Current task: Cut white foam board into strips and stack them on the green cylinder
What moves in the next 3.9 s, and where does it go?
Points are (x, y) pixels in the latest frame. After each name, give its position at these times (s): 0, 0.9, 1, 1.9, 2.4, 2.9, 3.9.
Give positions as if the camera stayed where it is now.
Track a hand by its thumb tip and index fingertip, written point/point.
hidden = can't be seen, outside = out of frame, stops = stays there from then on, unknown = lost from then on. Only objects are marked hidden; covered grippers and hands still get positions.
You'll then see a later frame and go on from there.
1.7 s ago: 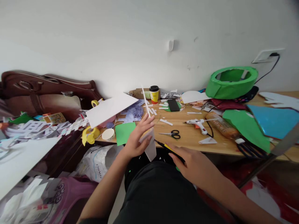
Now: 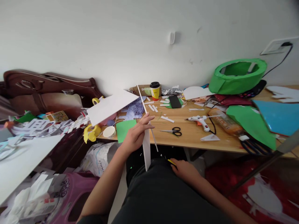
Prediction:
large white foam board: (146, 140) (143, 141) (144, 144) (150, 140) (145, 134) (148, 130) (146, 124)
yellow and black utility knife: (171, 162) (153, 157) (151, 161) (178, 99) (186, 139) (183, 138) (178, 135)
white foam board strip: (152, 134) (150, 139) (150, 140) (155, 99) stops
left hand: (146, 130)/(156, 129) (142, 132)/(151, 131) (140, 132)/(149, 132) (129, 153)/(129, 144) (122, 148)/(123, 142) (114, 114)/(115, 116) (156, 138)/(155, 127)
right hand: (173, 165)/(171, 163) (151, 168)/(146, 161) (150, 169)/(145, 165) (173, 103)/(174, 104) (180, 139)/(181, 139) unknown

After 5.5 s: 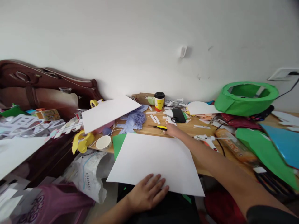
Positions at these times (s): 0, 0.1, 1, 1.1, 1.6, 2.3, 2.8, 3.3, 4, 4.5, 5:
large white foam board: (155, 162) (155, 161) (148, 152) (149, 152) (149, 154) (146, 154) (146, 154) stops
yellow and black utility knife: (161, 128) (163, 128) (194, 138) (198, 145) (177, 146) (172, 142) (172, 141) (176, 140) (174, 140) (174, 137) (174, 137)
left hand: (161, 196)/(168, 189) (160, 193)/(168, 187) (153, 172)/(163, 165) (153, 174)/(162, 166) (161, 148)/(162, 139) (164, 138)/(166, 133) (166, 137)/(168, 132) (167, 137)/(169, 133) (168, 136)/(169, 133) (170, 132)/(173, 129) (170, 133)/(173, 129)

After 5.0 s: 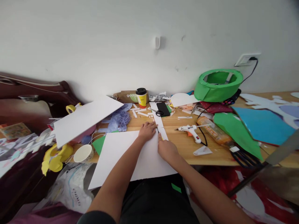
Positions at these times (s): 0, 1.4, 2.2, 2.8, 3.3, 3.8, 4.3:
yellow and black utility knife: (159, 134) (161, 136) (161, 138) (164, 150) (171, 173) (175, 188) (175, 191)
right hand: (163, 144)/(160, 132) (164, 148)/(162, 134) (165, 150)/(162, 138) (168, 162)/(163, 147) (178, 191)/(168, 170) (181, 207)/(170, 182) (182, 210)/(173, 185)

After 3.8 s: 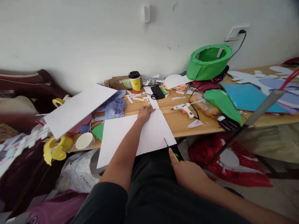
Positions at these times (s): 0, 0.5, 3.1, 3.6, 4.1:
large white foam board: (135, 135) (135, 135) (127, 148) (131, 145) (138, 157)
left hand: (151, 111)/(155, 109) (151, 111)/(155, 109) (53, 144)/(57, 135) (37, 142)/(56, 128) (70, 139)/(71, 125)

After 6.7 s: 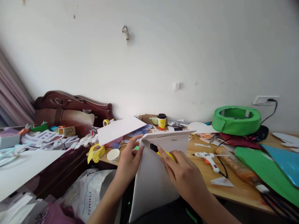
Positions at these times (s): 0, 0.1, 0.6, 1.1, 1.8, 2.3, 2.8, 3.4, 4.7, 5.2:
large white foam board: (158, 176) (158, 175) (157, 174) (155, 173) (156, 171) (145, 156) (124, 104) (131, 130) stops
yellow and black utility knife: (162, 152) (167, 151) (169, 149) (187, 143) (196, 131) (227, 130) (172, 148) (178, 163) (179, 154) (179, 154)
white foam board strip: (168, 134) (167, 133) (165, 132) (159, 132) (155, 128) (203, 117) (169, 138) (168, 153) (161, 152) (158, 160)
left hand: (144, 147)/(142, 137) (144, 147)/(141, 136) (142, 140)/(141, 141) (138, 141)/(136, 143) (130, 138)/(129, 141) (122, 149)/(119, 146) (118, 120)/(118, 118) (138, 141)/(141, 137) (144, 173)/(149, 168) (156, 158)/(160, 158)
right hand: (166, 160)/(159, 147) (170, 160)/(163, 146) (172, 157)/(164, 144) (191, 149)/(186, 140) (188, 135)/(188, 132) (213, 130)/(218, 131) (176, 151)/(173, 146) (179, 167)/(176, 160) (167, 163)/(167, 157) (166, 177)/(165, 165)

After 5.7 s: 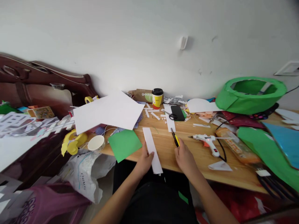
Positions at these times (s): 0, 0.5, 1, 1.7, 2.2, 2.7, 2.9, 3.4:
yellow and black utility knife: (176, 139) (163, 138) (158, 134) (157, 132) (158, 134) (161, 137) (164, 139) (170, 147)
white foam board strip: (152, 150) (160, 151) (161, 147) stops
left hand: (153, 150)/(146, 141) (157, 146)/(153, 137) (159, 140)/(153, 131) (155, 137)/(153, 129) stops
right hand: (177, 147)/(179, 139) (166, 144)/(164, 135) (161, 139)/(159, 132) (162, 137)/(159, 131) (164, 140)/(160, 134) (168, 145)/(161, 136) (170, 148)/(162, 139) (177, 158)/(167, 146)

